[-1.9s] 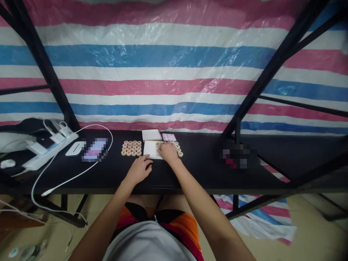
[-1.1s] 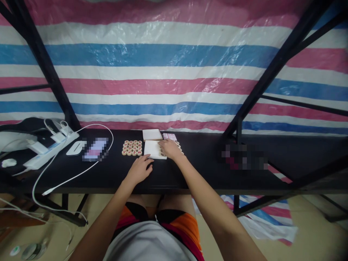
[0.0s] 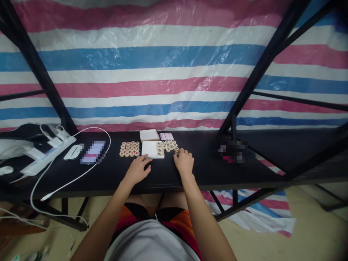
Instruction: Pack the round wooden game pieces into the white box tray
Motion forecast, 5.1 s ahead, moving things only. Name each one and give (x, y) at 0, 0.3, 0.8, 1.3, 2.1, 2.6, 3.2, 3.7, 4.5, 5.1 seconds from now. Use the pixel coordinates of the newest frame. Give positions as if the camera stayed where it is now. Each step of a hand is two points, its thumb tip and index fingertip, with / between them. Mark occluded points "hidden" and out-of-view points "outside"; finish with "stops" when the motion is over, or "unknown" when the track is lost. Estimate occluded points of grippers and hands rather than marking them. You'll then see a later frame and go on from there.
round wooden game piece: (177, 152) (173, 152) (155, 154) stops
round wooden game piece: hidden hidden hidden (168, 152) (164, 152) (154, 151) stops
round wooden game piece: hidden hidden hidden hidden hidden hidden (171, 149) (171, 149) (153, 148) (153, 147)
right hand: (178, 154)/(179, 153) (171, 152)/(171, 151) (155, 155)/(155, 156) (169, 155)/(166, 151) (165, 152)/(163, 152) (154, 151)/(154, 154) (172, 153)/(171, 149) (170, 151)/(171, 150) (154, 147)/(154, 149) (175, 153)/(174, 151)

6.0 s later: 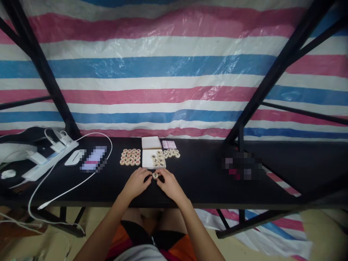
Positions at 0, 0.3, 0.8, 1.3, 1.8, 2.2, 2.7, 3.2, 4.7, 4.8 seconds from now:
round wooden game piece: (156, 175) (155, 174) (158, 171) (152, 152) stops
round wooden game piece: hidden hidden hidden hidden hidden (169, 156) (166, 159) (151, 164) hidden hidden
left hand: (151, 176)/(152, 176) (151, 177)/(154, 174) (147, 173)/(151, 168) (147, 175)/(150, 173) stops
right hand: (159, 178)/(154, 175) (158, 178)/(154, 176) (160, 175)/(157, 173) (153, 152)/(152, 151) (156, 152)/(155, 151) (173, 160)/(168, 153) (164, 162)/(162, 161) (151, 168)/(148, 168) (150, 162)/(150, 161) (150, 161)/(150, 162)

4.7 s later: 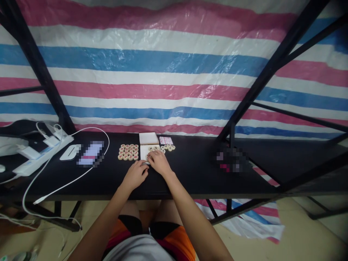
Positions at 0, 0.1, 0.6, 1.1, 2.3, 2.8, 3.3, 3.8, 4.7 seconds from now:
round wooden game piece: hidden hidden hidden (167, 154) (149, 152) stops
round wooden game piece: hidden hidden hidden hidden hidden hidden (171, 154) (158, 164) (151, 170)
right hand: (149, 157)/(148, 157) (149, 157)/(149, 157) (159, 153)/(156, 152) (167, 158)/(166, 157) (149, 151)/(150, 154) (165, 148)/(162, 147) (172, 155)/(171, 153) (160, 166)/(158, 163) (154, 173)/(151, 169)

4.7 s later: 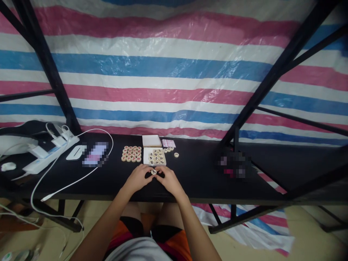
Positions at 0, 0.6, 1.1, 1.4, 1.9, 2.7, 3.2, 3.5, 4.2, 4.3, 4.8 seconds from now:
round wooden game piece: (154, 172) (154, 171) (151, 148) stops
round wooden game piece: (176, 154) (176, 154) (176, 154) (176, 154) (176, 154) (175, 157) (148, 160) stops
left hand: (153, 176)/(155, 172) (153, 174)/(156, 172) (150, 149)/(150, 147) (149, 150)/(150, 152) (148, 150)/(152, 149) (145, 168)/(148, 163) stops
right hand: (156, 175)/(154, 170) (159, 174)/(154, 170) (159, 172)/(155, 170) (159, 171)/(155, 170) (160, 171)/(156, 170) (176, 159)/(174, 157) (149, 161)/(149, 161) (147, 163)/(146, 163) (171, 157)/(165, 150) (170, 157)/(164, 150) (169, 158)/(167, 157)

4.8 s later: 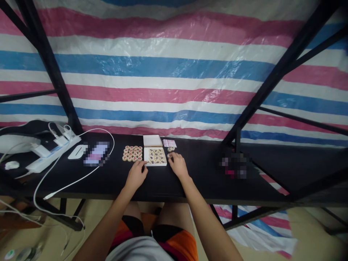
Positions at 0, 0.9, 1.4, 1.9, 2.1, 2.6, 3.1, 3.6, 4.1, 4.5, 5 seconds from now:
round wooden game piece: (169, 155) (148, 157) stops
round wooden game piece: (170, 149) (170, 149) (170, 149) (170, 149) (169, 149) (170, 154) (153, 153) (146, 154) stops
round wooden game piece: (173, 149) (173, 149) (173, 149) (173, 149) (173, 149) (173, 149) (173, 149) (173, 149) (172, 148) (174, 152) (151, 149)
right hand: (170, 158)/(168, 157) (149, 158)/(148, 160) (155, 159)/(147, 156) (176, 154)/(172, 147) (173, 155)/(170, 148) (171, 157)/(171, 156) (154, 155)/(153, 153) (147, 154)/(147, 155) (172, 152)/(170, 147) (174, 155)/(173, 154) (150, 151)/(150, 150)

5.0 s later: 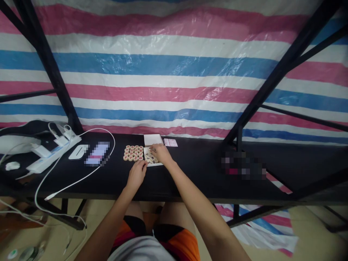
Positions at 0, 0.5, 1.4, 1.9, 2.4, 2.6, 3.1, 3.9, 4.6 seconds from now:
folded pink and white paper sheet: (171, 143) (171, 143) (175, 150) (175, 152) (166, 155) (161, 157) (156, 166) (155, 160) (152, 157)
left hand: (146, 165)/(148, 166) (145, 165)/(148, 166) (145, 166)/(147, 162) (145, 166)/(147, 161) (148, 166)/(151, 164) (151, 165)/(153, 165) (148, 166)/(147, 156) (149, 166)/(152, 161) (152, 169)/(152, 160)
right hand: (152, 151)/(151, 149) (148, 151)/(147, 151) (175, 150)/(176, 150) (177, 153)/(183, 149) unknown

